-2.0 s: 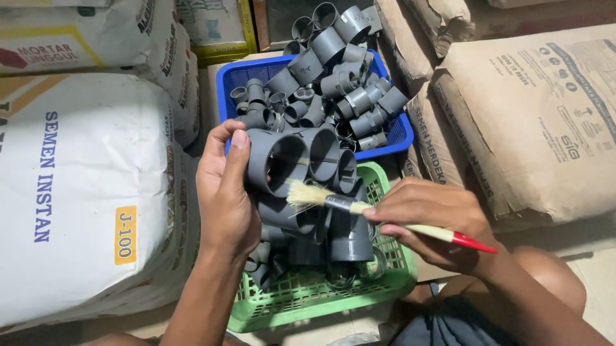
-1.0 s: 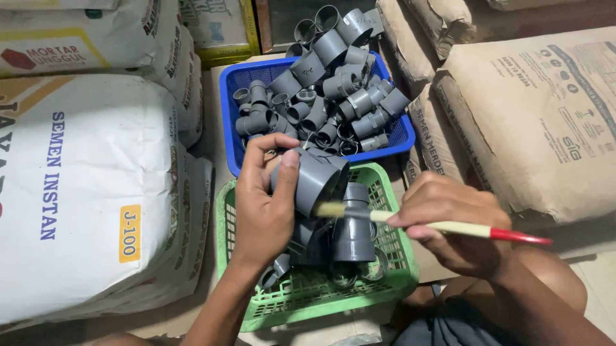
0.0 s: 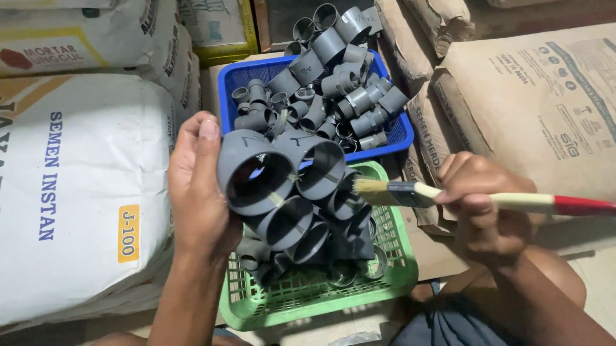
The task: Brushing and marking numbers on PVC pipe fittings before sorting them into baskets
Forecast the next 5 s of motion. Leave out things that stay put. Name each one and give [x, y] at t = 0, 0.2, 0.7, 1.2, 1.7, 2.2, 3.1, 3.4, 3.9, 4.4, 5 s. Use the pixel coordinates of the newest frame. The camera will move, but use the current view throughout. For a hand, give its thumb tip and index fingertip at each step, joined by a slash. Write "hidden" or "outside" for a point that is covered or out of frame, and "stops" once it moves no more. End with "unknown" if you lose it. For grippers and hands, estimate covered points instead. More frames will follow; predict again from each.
paintbrush with red-tipped cream handle: [476, 200] [405, 229] [447, 231] [380, 267] [473, 217] [421, 224] [435, 232] [415, 247] [442, 221] [394, 247] [405, 225]
tied bundle of gray PVC fittings: [291, 192] [281, 190] [270, 184] [283, 184] [269, 175] [252, 175] [296, 184] [298, 188] [311, 197] [315, 200] [309, 202]
left hand: [210, 128]/[221, 119] [189, 123]/[204, 115] [166, 118]/[180, 116] [178, 122]/[197, 124] [147, 120]/[171, 118] [124, 121]/[149, 123] [219, 139]/[232, 131] [246, 144]/[251, 134] [287, 158]/[285, 144] [304, 163]/[304, 152] [295, 161]/[290, 147]
right hand: [467, 199]/[441, 205] [390, 241]/[379, 230] [437, 240]/[413, 229] [360, 279]/[356, 270] [451, 223]/[431, 227] [393, 239]/[390, 233] [432, 250]/[406, 240] [392, 265]/[379, 258] [430, 239]/[413, 226] [378, 253]/[367, 247] [388, 242]/[375, 233]

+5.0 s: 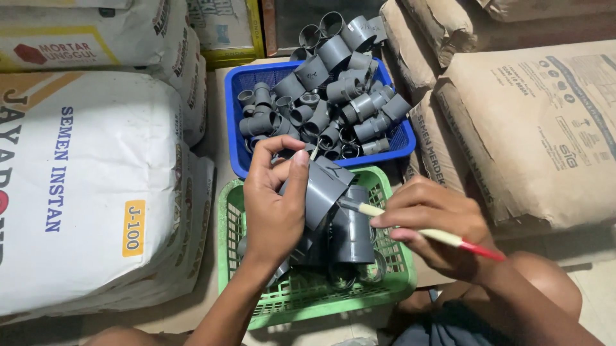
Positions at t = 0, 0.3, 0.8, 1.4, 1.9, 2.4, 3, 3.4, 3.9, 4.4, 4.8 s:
paintbrush with red-tipped cream handle: [409, 225] [466, 189] [420, 186] [379, 225] [376, 231] [408, 228] [409, 235] [436, 220] [405, 220] [418, 241] [359, 255]
tied bundle of gray PVC fittings: [316, 200] [306, 205] [320, 213] [302, 201] [303, 203] [300, 206] [297, 203] [294, 198] [271, 182] [247, 175] [274, 173]
left hand: [303, 160]/[299, 146] [273, 150]/[279, 142] [296, 165]/[301, 155] [242, 133]/[255, 128] [269, 140]/[273, 135] [252, 133]/[261, 129] [228, 126]/[245, 118] [218, 125]/[236, 115] [166, 116]/[182, 111] [129, 117]/[148, 117] [175, 117]/[193, 113]
right hand: [392, 241]/[379, 232] [489, 184]/[452, 191] [431, 185]/[408, 183] [377, 244]/[359, 230] [378, 247]/[355, 234] [395, 244]/[388, 242] [390, 249]/[391, 246] [419, 226]/[410, 234] [382, 229]/[384, 225] [399, 255]/[395, 257] [357, 269]/[336, 256]

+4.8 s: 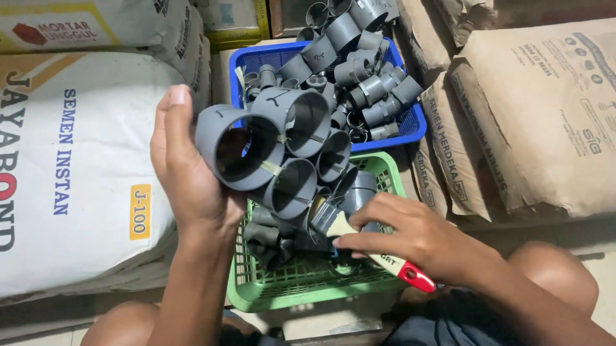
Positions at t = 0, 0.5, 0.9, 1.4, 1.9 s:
paintbrush with red-tipped cream handle: [366, 244] [447, 204] [410, 198] [365, 176] [319, 158]
tied bundle of gray PVC fittings: [279, 159] [291, 164] [351, 234] [349, 225] [333, 213]
left hand: [174, 98]/[193, 94] [250, 109]/[255, 103] [400, 225]/[403, 183] [367, 190]/[375, 180] [306, 148]/[322, 147]
right hand: [364, 259]/[342, 245] [442, 208]/[432, 197] [396, 206]/[394, 183] [423, 169]/[374, 137] [342, 228]/[342, 167]

